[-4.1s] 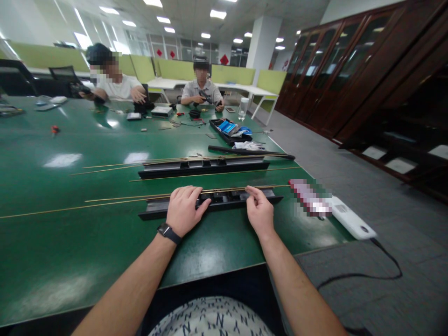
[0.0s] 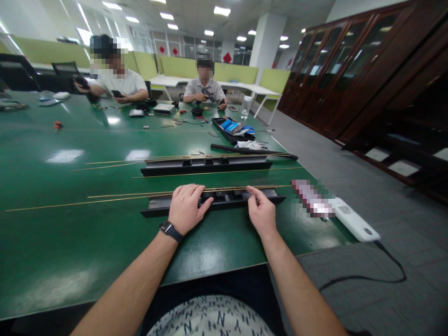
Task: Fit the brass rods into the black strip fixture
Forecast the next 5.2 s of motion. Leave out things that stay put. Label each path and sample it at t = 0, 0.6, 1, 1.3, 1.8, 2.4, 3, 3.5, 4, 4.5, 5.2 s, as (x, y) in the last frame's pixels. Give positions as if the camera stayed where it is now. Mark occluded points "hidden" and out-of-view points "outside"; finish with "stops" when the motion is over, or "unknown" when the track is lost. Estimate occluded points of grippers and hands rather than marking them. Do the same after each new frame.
long thin brass rod: (150, 197) (150, 197) (151, 196) (151, 196) (152, 197) (153, 196) (153, 196) (156, 195) (156, 196) (159, 195) (160, 195)

